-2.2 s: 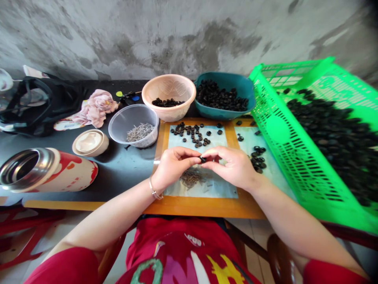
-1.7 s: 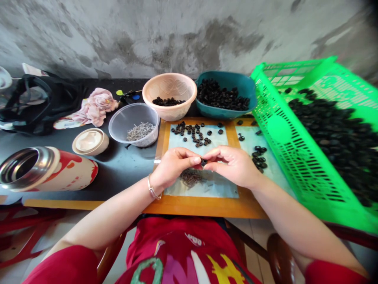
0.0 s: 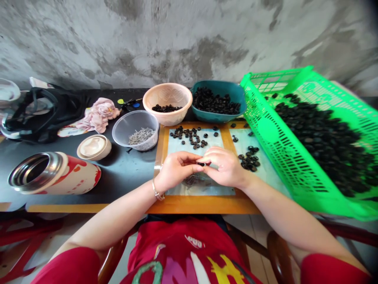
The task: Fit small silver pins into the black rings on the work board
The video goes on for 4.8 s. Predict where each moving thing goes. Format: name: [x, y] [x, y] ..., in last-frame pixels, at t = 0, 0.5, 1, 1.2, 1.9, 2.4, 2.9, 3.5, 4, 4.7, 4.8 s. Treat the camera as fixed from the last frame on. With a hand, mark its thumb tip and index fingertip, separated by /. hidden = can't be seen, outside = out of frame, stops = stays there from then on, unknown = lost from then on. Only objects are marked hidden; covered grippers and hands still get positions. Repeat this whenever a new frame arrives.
black plastic ring: [201, 163] [205, 155] hidden hidden hidden hidden hidden hidden hidden hidden hidden
small black ring insert: hidden hidden [183, 156] [181, 155] [190, 154] [196, 158] [197, 157] [197, 158] [198, 157] [195, 154] [196, 154]
left hand: [206, 169]/[204, 160] [195, 152]/[194, 143] [188, 159]/[189, 155] [185, 157]/[190, 156] [193, 156]/[192, 149] [198, 162]/[197, 155] [198, 155]/[198, 154] [202, 160]/[195, 156] [202, 160]/[194, 157] [198, 157]/[193, 151] [198, 158]/[193, 152]
right hand: [200, 166]/[198, 164] [202, 160]/[200, 152] [303, 109]/[260, 107] [205, 160]/[204, 160] [205, 168]/[204, 169] [201, 157]/[202, 157] [198, 155]/[202, 157] [200, 156]/[202, 160] [199, 157]/[199, 159] [235, 151]/[239, 151] unknown

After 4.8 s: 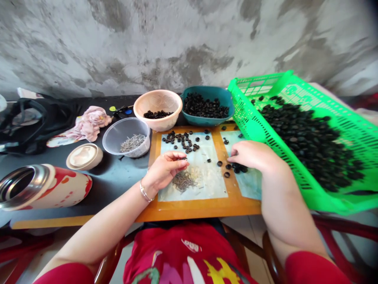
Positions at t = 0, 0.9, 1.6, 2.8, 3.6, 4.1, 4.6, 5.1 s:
black plastic ring: hidden [193, 157] [192, 160] [192, 163] [192, 170] [192, 169] [193, 167] [193, 165]
left hand: [189, 162]/[184, 157] [190, 162]/[186, 156] [191, 163]/[186, 159] [192, 164]/[189, 162] [191, 166]/[192, 168] [192, 164]/[194, 167] [199, 178]/[196, 161] [197, 176]/[195, 161]

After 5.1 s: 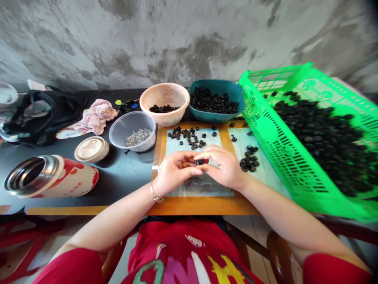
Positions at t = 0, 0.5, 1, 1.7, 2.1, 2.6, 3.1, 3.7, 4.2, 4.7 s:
black plastic ring: [200, 162] [222, 141] [199, 161] [205, 161] hidden hidden hidden hidden hidden hidden
black plastic ring: [234, 140] [234, 140] [234, 140] [234, 140] [234, 140] [234, 140] [234, 140] [234, 140] [234, 140] [220, 146]
small black ring insert: hidden hidden hidden hidden hidden [180, 154] [191, 154] [194, 159] [196, 161] [194, 155]
left hand: [205, 173]/[202, 158] [191, 153]/[189, 146] [198, 161]/[198, 165] [183, 151]/[186, 143] [182, 153]/[188, 151] [185, 157]/[186, 155] [191, 157]/[193, 150] [195, 162]/[195, 157] [198, 164]/[195, 159] [194, 156]/[192, 152]
right hand: [197, 167]/[195, 161] [215, 148]/[215, 139] [195, 170]/[193, 157] [201, 166]/[200, 160] [340, 107]/[290, 100] [194, 168]/[196, 170] [200, 159]/[200, 162] [198, 160]/[197, 154] [197, 160]/[198, 160] [233, 140]/[234, 138]

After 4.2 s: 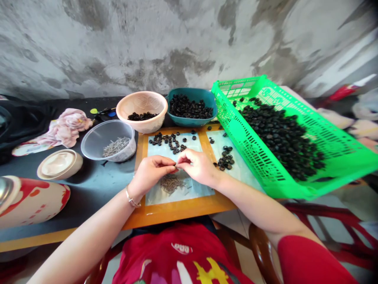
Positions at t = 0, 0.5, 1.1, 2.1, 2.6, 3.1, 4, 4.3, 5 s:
black plastic ring: [212, 141] [199, 149] [182, 159] [178, 160] [176, 161] [176, 162] [175, 165] stops
small black ring insert: [176, 166] [173, 160] [173, 160] [172, 159] [173, 161] hidden hidden hidden hidden
left hand: [178, 168]/[175, 164] [174, 161]/[172, 157] [174, 162]/[172, 158] [172, 162]/[170, 157] [173, 163]/[172, 159] [174, 163]/[172, 159] [174, 164]/[173, 158] [175, 164]/[173, 152] [180, 171]/[179, 156]
right hand: [177, 165]/[178, 164] [211, 142]/[211, 140] [185, 159]/[180, 156] [177, 164]/[176, 156] [177, 164]/[175, 157] [177, 166]/[174, 159] [176, 169]/[173, 160] [175, 173]/[167, 160] [176, 170]/[172, 164]

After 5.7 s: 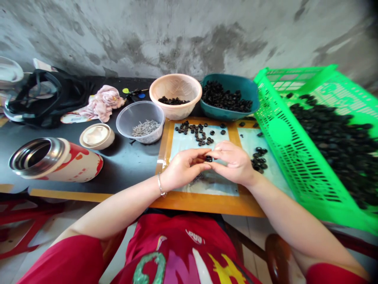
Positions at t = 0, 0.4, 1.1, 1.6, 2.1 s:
left hand: [210, 168]/[213, 152] [211, 168]/[215, 155] [193, 151]/[196, 144] [192, 150]/[197, 144] [200, 146]/[202, 140]
right hand: [207, 162]/[204, 158] [209, 163]/[204, 159] [259, 138]/[236, 134] [205, 172]/[204, 175] [209, 162]/[210, 165]

